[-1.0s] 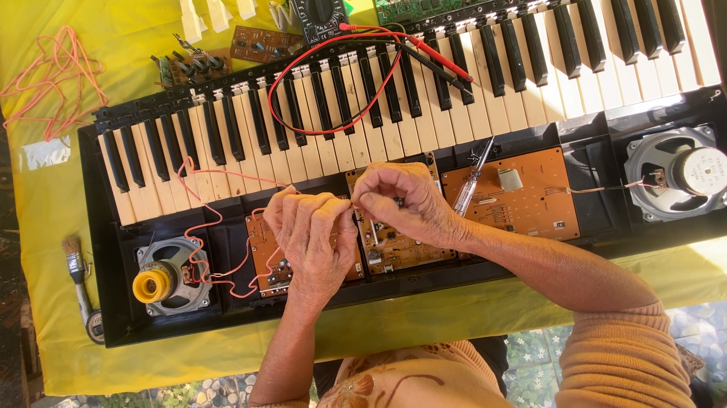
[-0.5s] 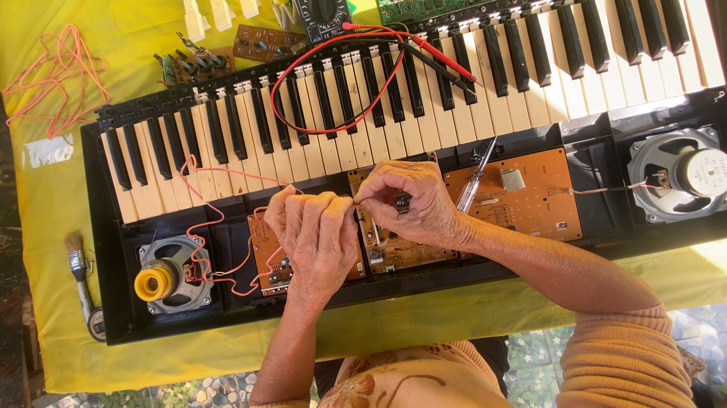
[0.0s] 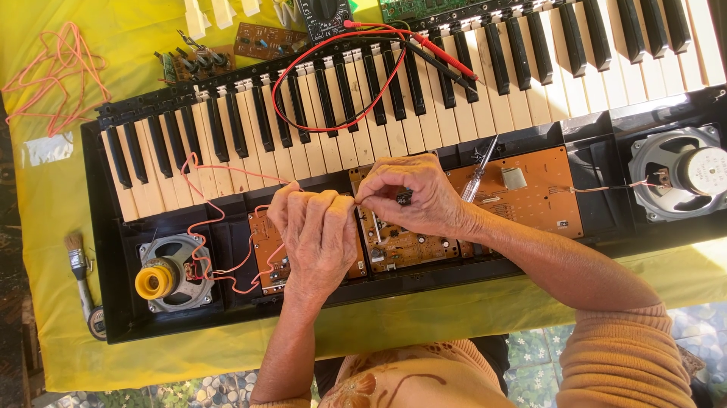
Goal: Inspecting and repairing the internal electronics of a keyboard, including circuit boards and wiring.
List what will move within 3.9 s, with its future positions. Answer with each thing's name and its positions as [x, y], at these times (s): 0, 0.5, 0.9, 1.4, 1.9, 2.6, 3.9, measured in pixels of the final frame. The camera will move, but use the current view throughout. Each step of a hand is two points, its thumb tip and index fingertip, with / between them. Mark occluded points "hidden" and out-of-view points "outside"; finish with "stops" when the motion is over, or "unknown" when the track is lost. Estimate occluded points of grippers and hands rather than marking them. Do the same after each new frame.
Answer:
left hand: [344, 198]/[347, 204] [341, 199]/[346, 204] [340, 201]/[344, 206] [337, 201]/[343, 207] [336, 205]/[339, 199] [349, 215]/[352, 216] [342, 204]/[346, 205]
right hand: [357, 199]/[354, 200] [360, 204]/[357, 200] [360, 195]/[364, 201] [357, 198]/[360, 202] [359, 194]/[367, 207] [358, 201]/[361, 205] [359, 218]/[346, 218]

